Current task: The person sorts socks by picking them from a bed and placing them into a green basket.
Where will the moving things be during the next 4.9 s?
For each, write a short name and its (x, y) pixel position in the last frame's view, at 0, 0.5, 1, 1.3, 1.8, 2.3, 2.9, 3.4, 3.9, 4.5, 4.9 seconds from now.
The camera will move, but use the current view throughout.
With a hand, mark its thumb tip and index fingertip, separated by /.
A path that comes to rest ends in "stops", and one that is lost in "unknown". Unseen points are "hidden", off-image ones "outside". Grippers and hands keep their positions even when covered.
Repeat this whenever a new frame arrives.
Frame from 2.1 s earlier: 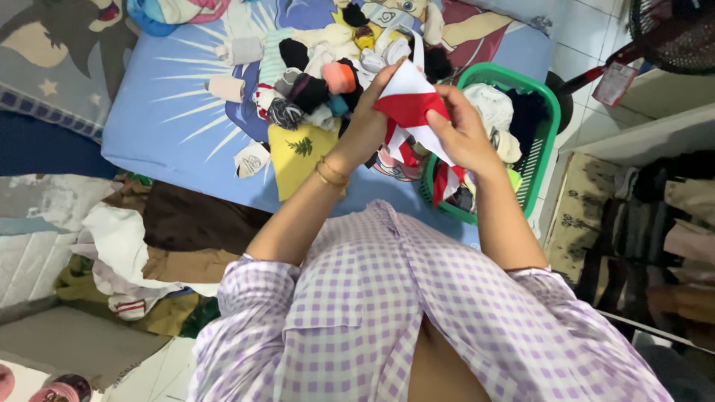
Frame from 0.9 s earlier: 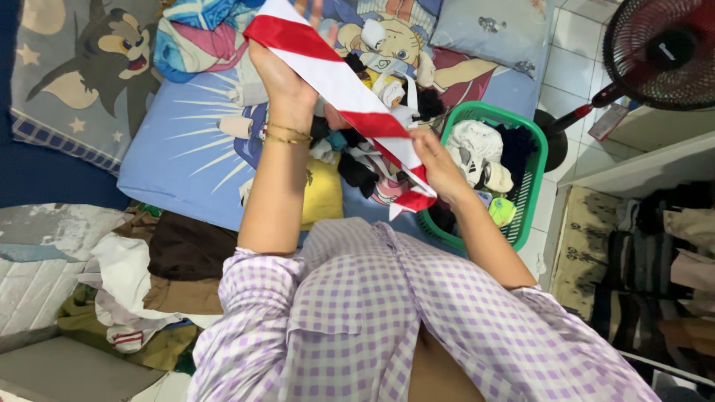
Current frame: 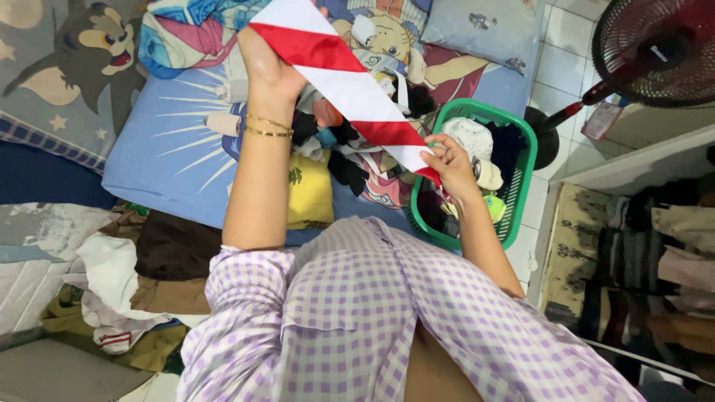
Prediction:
red and white striped cloth: (344, 89) (370, 135) (438, 121) (435, 112) (406, 167) (408, 149) (406, 141) (406, 125) (395, 142) (418, 165) (408, 154)
left hand: (263, 2)/outside (320, 69)/(327, 54) (407, 178)/(411, 144) (399, 163)/(398, 144) (410, 167)/(409, 145) (409, 147)/(398, 135) (407, 126)/(409, 118) (403, 124)/(406, 125) (379, 124)/(374, 118) (403, 179)/(401, 175) (405, 180)/(406, 164)
right hand: (423, 155)/(425, 145) (431, 158)/(424, 158) (476, 116)/(458, 117) (471, 99)/(458, 91) (441, 146)/(417, 122) (399, 164)/(403, 129) (412, 174)/(407, 141) (403, 151)/(403, 143) (406, 177)/(401, 172) (436, 150)/(421, 157) (444, 151)/(419, 138)

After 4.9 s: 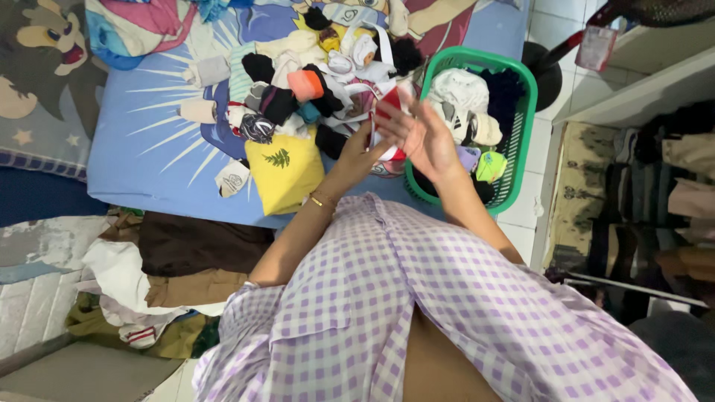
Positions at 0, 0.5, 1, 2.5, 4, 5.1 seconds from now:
red and white striped cloth: (388, 114) (405, 148) (407, 131) (514, 90) (483, 98) (483, 98)
left hand: (388, 142)/(388, 124) (392, 157)/(394, 144) (387, 137)/(372, 124) (255, 153)/(262, 153) (258, 157)/(267, 155) (330, 128)/(322, 112)
right hand: (427, 105)/(398, 94) (391, 137)/(395, 124) (388, 147)/(390, 129) (514, 97)/(518, 94) (417, 54)/(419, 54) (381, 126)/(383, 132)

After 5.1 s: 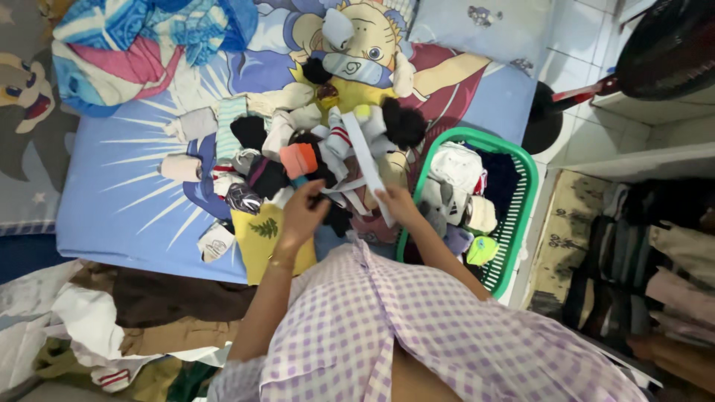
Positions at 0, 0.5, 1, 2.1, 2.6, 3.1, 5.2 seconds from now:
long white belt strap: (364, 162) (397, 200) (402, 141) (456, 125) (382, 177) (538, 116) (480, 119)
left hand: (327, 202)/(320, 182) (375, 221)/(382, 201) (380, 236)/(369, 212) (416, 218)/(415, 212) (370, 192)/(381, 157) (384, 220)/(383, 220) (242, 108)/(170, 76)
right hand: (378, 191)/(379, 195) (404, 230)/(390, 221) (432, 146)/(420, 122) (478, 180)/(455, 136) (395, 237)/(395, 224) (630, 140)/(612, 92) (514, 143)/(490, 121)

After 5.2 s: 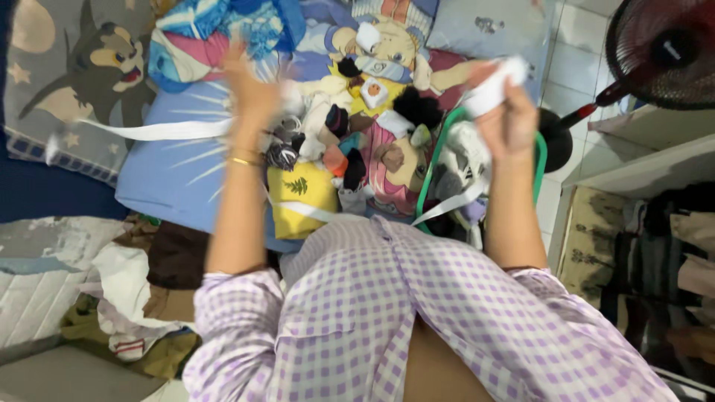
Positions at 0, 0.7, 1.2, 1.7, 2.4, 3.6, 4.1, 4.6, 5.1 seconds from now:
long white belt strap: (489, 92) (444, 103) (421, 117) (423, 125) (411, 122) (421, 152) (439, 125) (397, 148) (407, 160)
left hand: (290, 70)/(238, 40) (412, 145)/(421, 154) (405, 137)/(415, 143) (405, 144)/(411, 143) (397, 148)/(393, 165) (415, 160)/(418, 149) (409, 154)/(419, 159) (369, 166)/(382, 166) (390, 152)/(396, 114)
right hand: (514, 83)/(494, 69) (440, 112)/(423, 93) (426, 131)/(427, 148) (427, 139)/(432, 152) (412, 151)/(412, 135) (437, 158)/(423, 158) (432, 134)/(427, 112) (392, 179)/(396, 157) (418, 150)/(417, 189)

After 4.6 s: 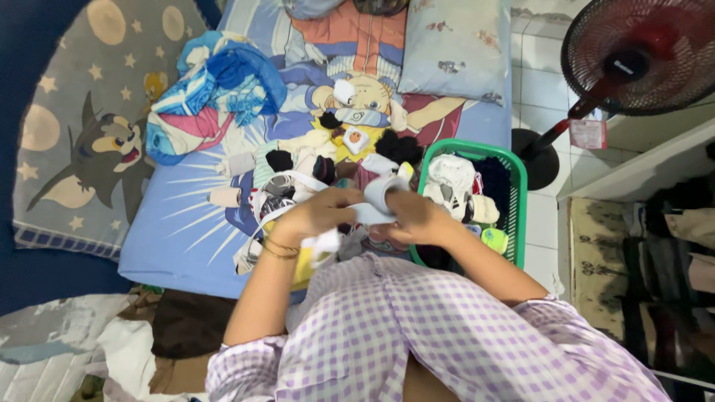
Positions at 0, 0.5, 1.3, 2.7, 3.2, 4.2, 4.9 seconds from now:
long white belt strap: (380, 199) (391, 209) (405, 172) (480, 207) (430, 201) (399, 209) (373, 190)
left hand: (355, 220)/(368, 217) (373, 205)/(373, 169) (386, 192)/(393, 184) (281, 157)/(279, 149) (420, 201)/(427, 162) (392, 209)/(386, 185) (354, 193)/(356, 169)
right hand: (379, 230)/(381, 207) (402, 197)/(407, 235) (422, 174)/(398, 161) (494, 209)/(494, 219) (452, 181)/(430, 198) (408, 198)/(399, 197) (391, 210)/(378, 202)

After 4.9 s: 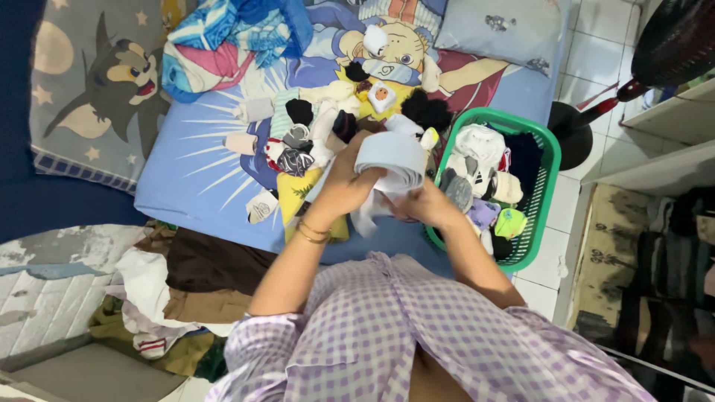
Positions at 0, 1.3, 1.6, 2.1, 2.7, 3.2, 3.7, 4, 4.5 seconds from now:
long white belt strap: (391, 162) (335, 158) (379, 179) (373, 173) (393, 189) (377, 188) (398, 210) (404, 189) (390, 190)
left hand: (371, 166)/(377, 139) (317, 163)/(311, 143) (368, 187)/(364, 168) (371, 178)/(384, 181) (385, 193)/(387, 180) (384, 198)/(375, 189) (403, 221)/(392, 172) (406, 199)/(407, 182) (372, 190)/(374, 172)
right hand: (407, 185)/(394, 173) (556, 124)/(563, 124) (563, 102)/(573, 90) (431, 142)/(423, 145) (409, 181)/(398, 177) (374, 215)/(385, 178) (407, 221)/(401, 190) (407, 199)/(408, 163) (408, 205)/(404, 203)

